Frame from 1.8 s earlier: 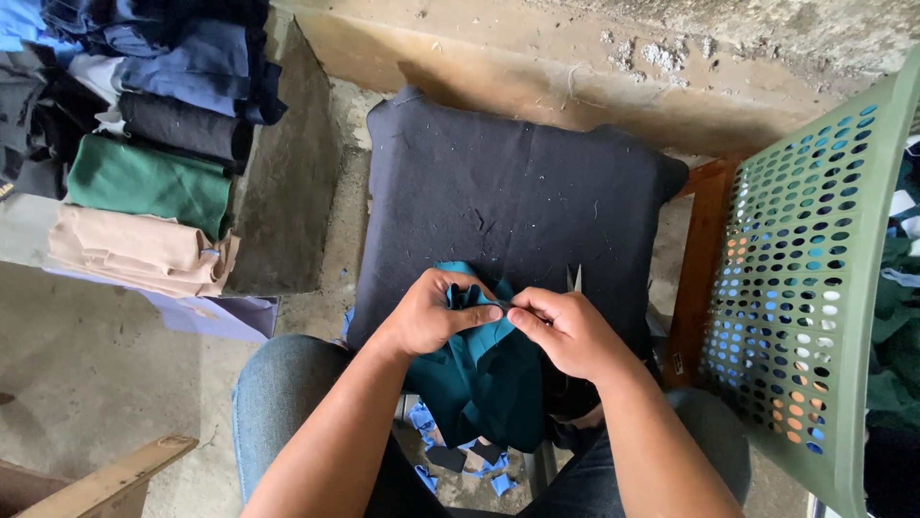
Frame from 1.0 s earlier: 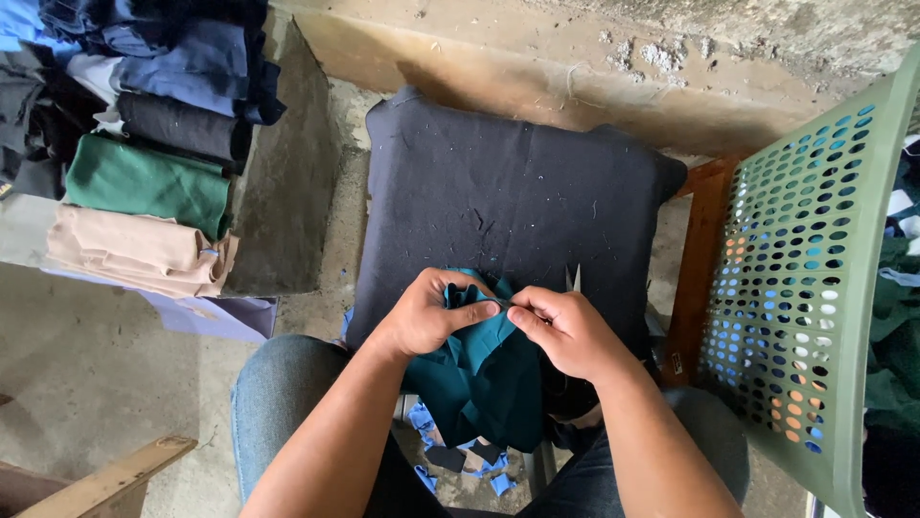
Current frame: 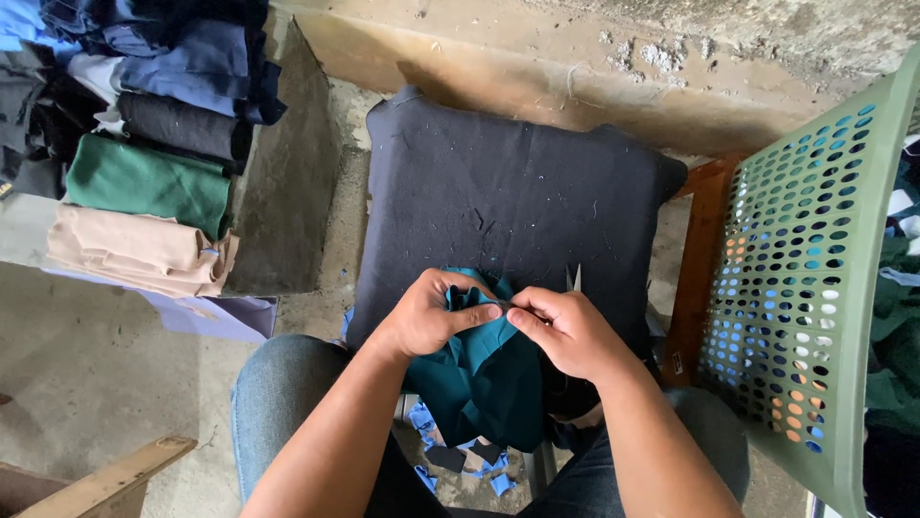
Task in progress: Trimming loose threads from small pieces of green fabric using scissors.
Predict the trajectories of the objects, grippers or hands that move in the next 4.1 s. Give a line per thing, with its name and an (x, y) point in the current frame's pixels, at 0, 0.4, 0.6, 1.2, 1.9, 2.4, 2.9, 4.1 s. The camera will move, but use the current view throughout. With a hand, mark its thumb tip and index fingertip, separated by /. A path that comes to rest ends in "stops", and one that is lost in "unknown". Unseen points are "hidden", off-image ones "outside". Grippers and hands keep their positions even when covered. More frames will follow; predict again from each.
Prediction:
small thread snips: (529, 311) (529, 310) (537, 304) (549, 291) (551, 292) (557, 299) (544, 300) (539, 302)
left hand: (502, 309)/(500, 306) (501, 310)/(499, 307) (501, 308)/(500, 306) (499, 289)/(501, 284) (506, 308)/(510, 293) (498, 305)/(501, 291) (500, 302)/(503, 288) (498, 290)/(499, 280)
right hand: (512, 312)/(506, 326) (514, 309)/(508, 326) (520, 303)/(513, 319) (517, 300)/(524, 297) (521, 299)/(521, 296) (529, 300)/(525, 286) (525, 304)/(528, 294) (512, 300)/(521, 300)

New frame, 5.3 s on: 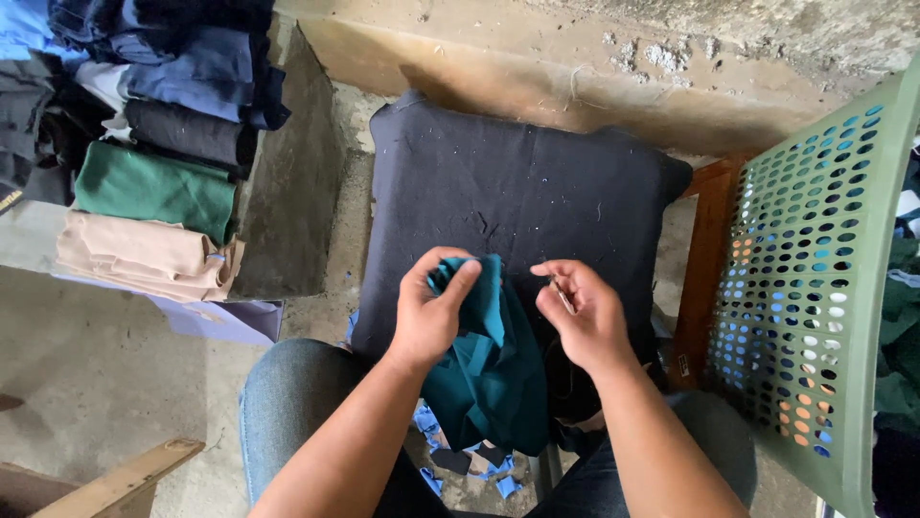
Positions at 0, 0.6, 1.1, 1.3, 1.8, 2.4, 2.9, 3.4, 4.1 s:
teal green fabric piece: (482, 305) (488, 289) (492, 291) (495, 259) (499, 282) (493, 270) (489, 310) (492, 288) (508, 269)
small thread snips: (562, 295) (571, 291) (569, 285) (603, 244) (594, 276) (586, 261) (570, 288) (580, 265) (599, 272)
left hand: (476, 267)/(479, 263) (418, 250)/(421, 245) (453, 284)/(404, 230) (425, 251)/(384, 211) (442, 266)/(449, 257) (454, 284)/(456, 262) (458, 316)/(465, 292) (469, 303)/(450, 286) (451, 275)/(448, 261)
right hand: (529, 303)/(538, 281) (552, 299)/(544, 300) (554, 291)/(559, 278) (584, 256)/(578, 254) (573, 292)/(582, 290) (558, 273)/(577, 288) (527, 310)/(560, 303) (534, 283)/(565, 288) (558, 297)/(593, 283)

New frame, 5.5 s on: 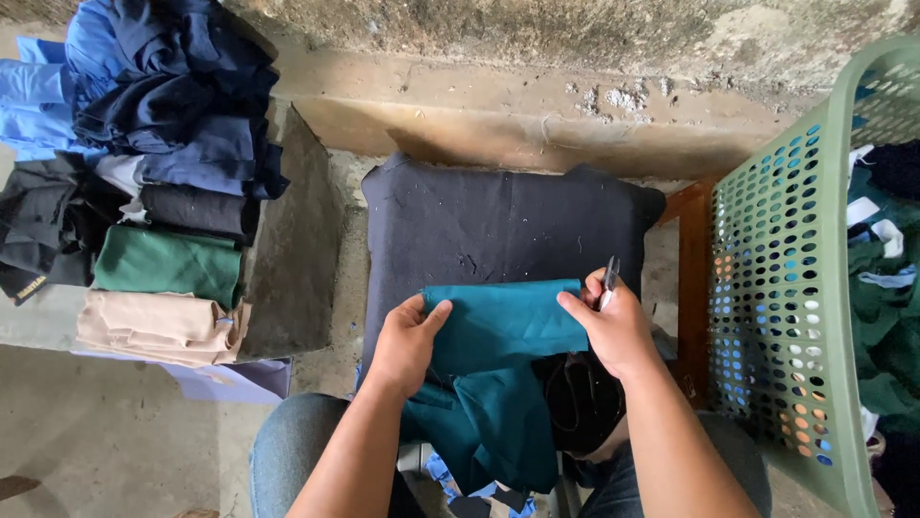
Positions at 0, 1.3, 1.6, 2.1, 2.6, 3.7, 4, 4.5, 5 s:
teal green fabric piece: (503, 321) (494, 360) (492, 374) (487, 349) (490, 359) stops
small thread snips: (608, 283) (552, 334) (572, 330) (581, 323) (578, 323) (517, 329) stops
left hand: (453, 304)/(447, 294) (472, 337)/(463, 288) (489, 355)/(473, 279) (473, 331)/(485, 311) (481, 326)/(485, 317) (466, 321)/(451, 309) stops
right hand: (560, 297)/(595, 297) (503, 348)/(545, 351) (507, 348)/(559, 342) (522, 331)/(568, 336) (516, 321)/(560, 339) (518, 341)/(499, 335) stops

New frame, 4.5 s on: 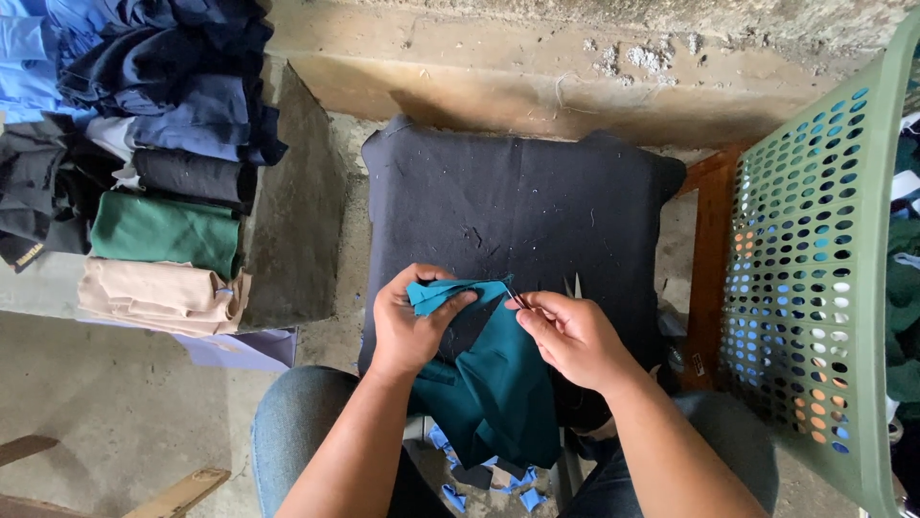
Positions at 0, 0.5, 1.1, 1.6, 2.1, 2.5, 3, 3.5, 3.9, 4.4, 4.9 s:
small thread snips: (520, 304) (521, 302) (523, 295) (548, 307) (540, 311) stops
left hand: (471, 292)/(453, 284) (475, 296)/(458, 287) (477, 300)/(457, 284) (493, 306)/(499, 305) (498, 315)/(501, 314) stops
right hand: (521, 315)/(505, 311) (519, 317)/(506, 313) (524, 311)/(513, 301) (536, 312)/(532, 290) (524, 321)/(525, 305) (521, 322)/(523, 309) (523, 318)/(524, 306) stops

